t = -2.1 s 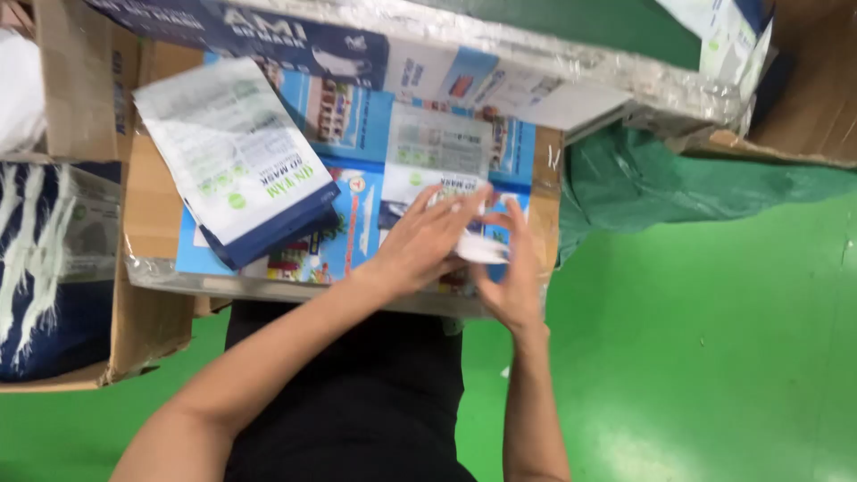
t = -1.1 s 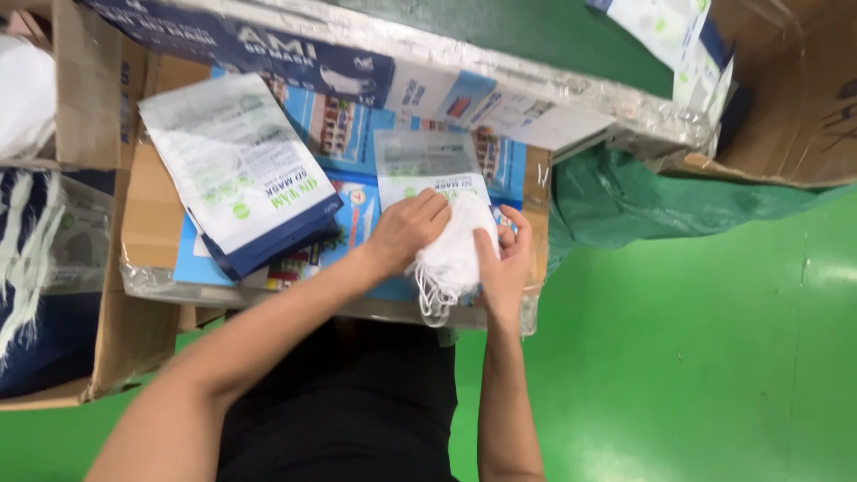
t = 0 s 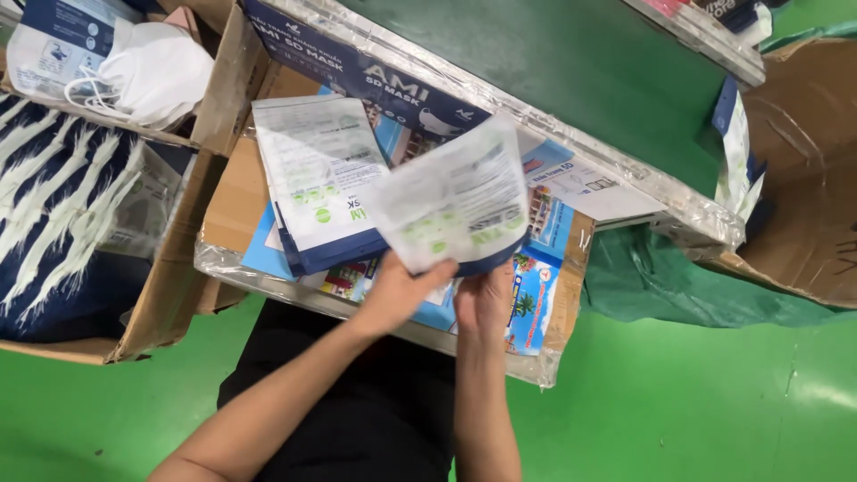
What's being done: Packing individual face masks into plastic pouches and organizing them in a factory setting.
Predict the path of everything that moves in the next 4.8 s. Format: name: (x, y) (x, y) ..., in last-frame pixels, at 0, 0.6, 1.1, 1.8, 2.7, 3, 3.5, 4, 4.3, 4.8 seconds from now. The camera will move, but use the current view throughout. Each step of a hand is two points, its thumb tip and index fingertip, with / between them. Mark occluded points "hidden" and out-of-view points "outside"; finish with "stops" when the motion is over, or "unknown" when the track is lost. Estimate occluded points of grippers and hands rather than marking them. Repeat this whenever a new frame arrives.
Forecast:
stack of white masks: hidden outside outside outside (501, 206) (491, 260) (544, 268) (400, 269) (407, 268) (405, 261)
white and navy mask pouch: (453, 198) (440, 206) (451, 253) hidden (662, 110) stops
white and navy mask pouch: (321, 177) (321, 177) (321, 177) (319, 188) (330, 169) (330, 169) (332, 162) (336, 169) (391, 206) (399, 174)
left hand: (450, 264)/(451, 243) (426, 243)/(422, 225) (384, 244)/(374, 233) (352, 229)/(341, 192) (470, 210)/(485, 183) (475, 274)/(494, 212) (408, 250)/(417, 229) (384, 260)/(372, 253) (398, 234)/(392, 230) (394, 224)/(392, 209)
right hand: (480, 247)/(482, 230) (483, 251)/(484, 229) (502, 236)/(502, 231) (572, 81)/(586, 71) (524, 224)/(567, 164) (476, 267)/(525, 217) (566, 268)/(568, 254) (422, 241)/(434, 218) (427, 231)/(444, 228) (433, 223)/(429, 206)

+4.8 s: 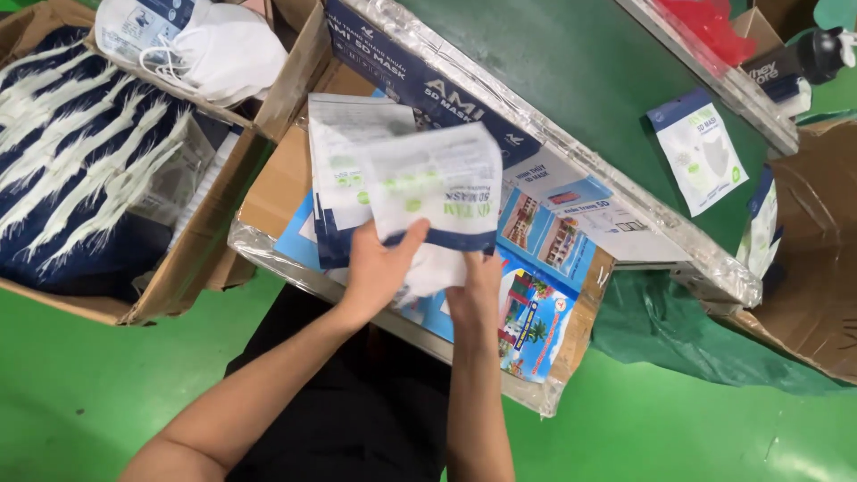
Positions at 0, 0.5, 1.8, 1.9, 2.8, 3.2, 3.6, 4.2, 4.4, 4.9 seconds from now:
stack of white masks: outside outside outside outside outside outside (564, 279) (554, 304) (567, 291) (515, 299)
white and navy mask pouch: (435, 187) (425, 172) (504, 264) (504, 281) (681, 128) stops
white and navy mask pouch: (348, 161) (348, 161) (348, 161) (348, 161) (366, 201) (369, 178) (369, 178) (369, 178) (369, 178) (374, 166)
left hand: (429, 232)/(428, 218) (428, 234)/(425, 218) (410, 276)/(407, 254) (407, 279)/(406, 261) (378, 257)/(393, 211) (488, 186)/(493, 95) (511, 270)/(532, 251) (509, 297)/(547, 238) (517, 288)/(552, 229) (383, 240)/(396, 226)
right hand: (464, 238)/(460, 221) (460, 273)/(462, 253) (509, 276)/(512, 265) (529, 281)/(530, 250) outside/(557, 21) (500, 31)/(503, 11) (537, 288)/(589, 241) (498, 310)/(574, 255) (526, 288)/(553, 257) (534, 276)/(534, 262)

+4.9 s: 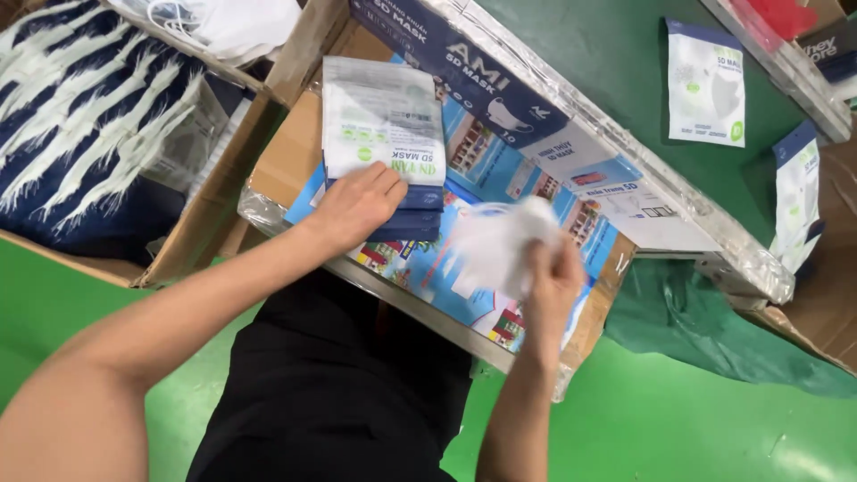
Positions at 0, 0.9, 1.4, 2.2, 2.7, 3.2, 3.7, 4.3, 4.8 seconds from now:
stack of white masks: (502, 248) (431, 259) hidden hidden hidden hidden hidden hidden hidden
stack of white masks: outside outside outside outside outside outside outside (528, 190) (512, 273)
white and navy mask pouch: (383, 134) (431, 157) (485, 167) (462, 250) (472, 251) (634, 204) (683, 122) stops
left hand: (385, 204)/(398, 189) (429, 208)/(426, 186) (467, 228)/(467, 202) (464, 239)/(467, 197) (474, 232)/(466, 221) (477, 221)/(468, 158) (403, 218)/(398, 162) (488, 198)/(515, 163) (493, 280)/(520, 217)
right hand: (538, 241)/(539, 228) (468, 207)/(481, 193) (482, 228)/(490, 212) (489, 243)/(494, 221) (534, 235)/(539, 230) (673, 206)/(675, 214) outside (547, 226)/(593, 172) (495, 300)/(548, 247)

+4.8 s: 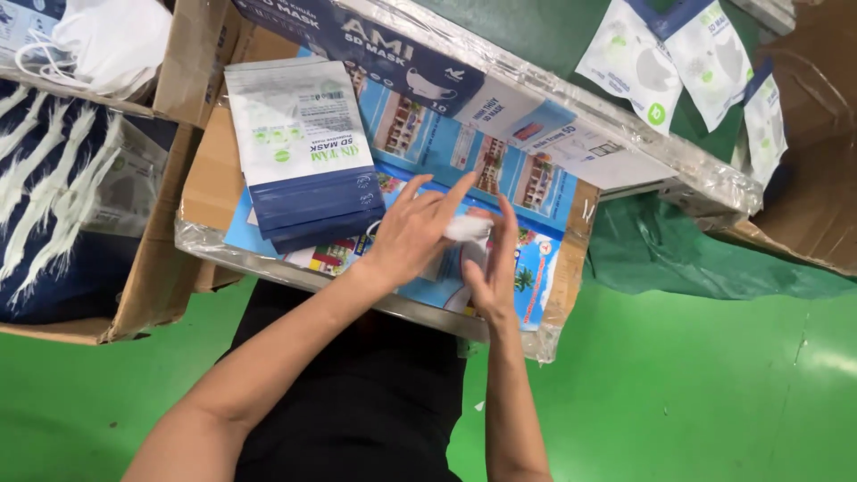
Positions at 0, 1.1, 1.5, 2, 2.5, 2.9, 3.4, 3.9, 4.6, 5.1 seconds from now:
stack of white masks: (467, 229) (341, 193) (352, 207) (352, 211) hidden hidden hidden hidden hidden hidden
stack of white masks: outside outside outside outside outside outside outside outside outside (465, 163)
white and navy mask pouch: (300, 138) (350, 125) (369, 80) (346, 129) (410, 121) (429, 144) (362, 199) (557, 143) outside outside
white and navy mask pouch: hidden (262, 87) (262, 87) (262, 87) (262, 87) (262, 87) (262, 87) (260, 103) (304, 107) (304, 107)
left hand: (453, 240)/(468, 170) (316, 137)/(304, 131) (322, 131)/(331, 111) (345, 153)/(347, 132) (391, 176)/(395, 153) (349, 171)/(299, 94) (312, 174)/(301, 177) (302, 134)/(229, 72) (325, 103)/(285, 13) (464, 199)/(477, 169)
right hand: (455, 259)/(501, 196) (384, 164)/(393, 154) (399, 158)/(409, 135) (391, 197)/(387, 178) (420, 176)/(428, 154) (498, 153)/(503, 139) (476, 184)/(472, 172) (649, 141)/(703, 143) outside (481, 201)/(528, 140)

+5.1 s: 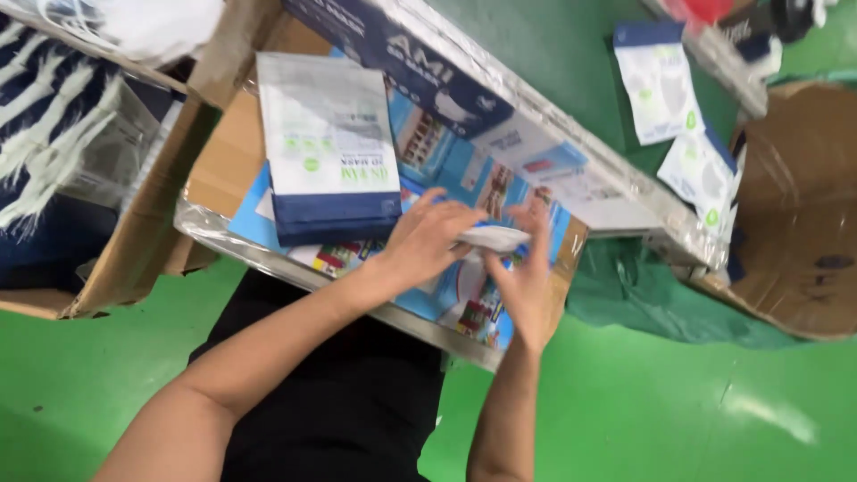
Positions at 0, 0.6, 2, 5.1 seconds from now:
stack of white masks: (491, 238) (488, 248) (361, 264) hidden
white and navy mask pouch: (329, 141) (329, 141) (358, 167) hidden
left hand: (472, 249)/(487, 223) (468, 261)/(479, 197) (354, 207)/(347, 181) (108, 223)/(73, 214)
right hand: (486, 251)/(535, 200) (493, 252)/(498, 241) (394, 202)/(407, 178) outside

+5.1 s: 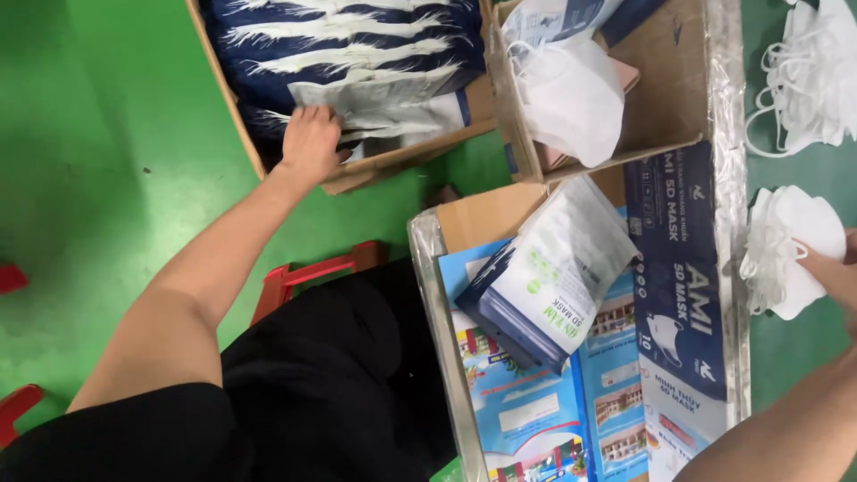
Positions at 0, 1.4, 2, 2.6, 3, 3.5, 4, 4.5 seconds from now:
stack of white masks: (795, 250) (799, 293) (796, 288) (811, 311) (814, 432) outside (701, 463) outside
bundle of empty mask pouches: (382, 104) (369, 76) (371, 80) (381, 60) (374, 57) (374, 64) (373, 82) (373, 82)
left hand: (345, 152)/(337, 127) (361, 107)/(366, 76) (352, 85)/(356, 42) (360, 94)/(366, 73) (364, 87)/(366, 71) (375, 80)/(386, 62) (446, 135)/(447, 89) (616, 446)/(669, 449)
right hand: (795, 251)/(810, 248) (794, 299)/(814, 293) (790, 297)/(812, 289) (843, 329)/(854, 318) (822, 457)/(837, 422) outside/(754, 477) (678, 473)/(710, 461) (599, 454)/(670, 458)

